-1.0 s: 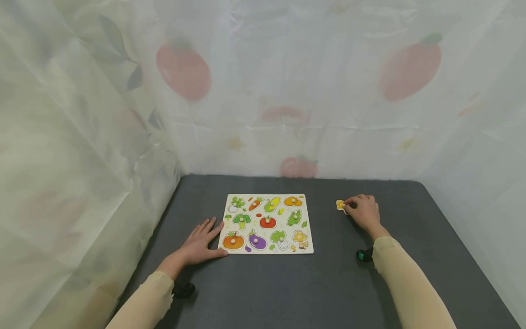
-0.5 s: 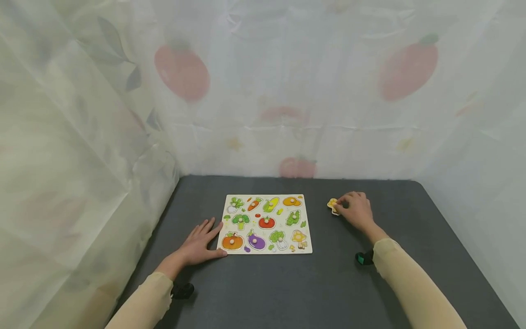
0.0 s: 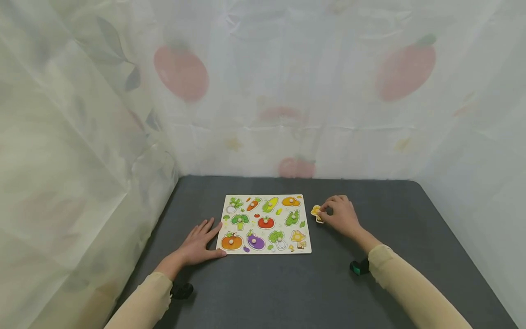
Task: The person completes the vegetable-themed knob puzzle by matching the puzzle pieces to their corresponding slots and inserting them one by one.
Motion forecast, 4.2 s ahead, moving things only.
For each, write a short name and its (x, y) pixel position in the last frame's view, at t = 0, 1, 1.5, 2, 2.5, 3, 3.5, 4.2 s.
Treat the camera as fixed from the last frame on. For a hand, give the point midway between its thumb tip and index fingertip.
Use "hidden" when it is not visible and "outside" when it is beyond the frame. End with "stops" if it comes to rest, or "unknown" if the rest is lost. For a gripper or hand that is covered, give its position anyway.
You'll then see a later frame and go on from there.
yellow mushroom puzzle piece: (318, 214) (301, 235) (299, 237) stops
right hand: (315, 214) (295, 236) (294, 238) stops

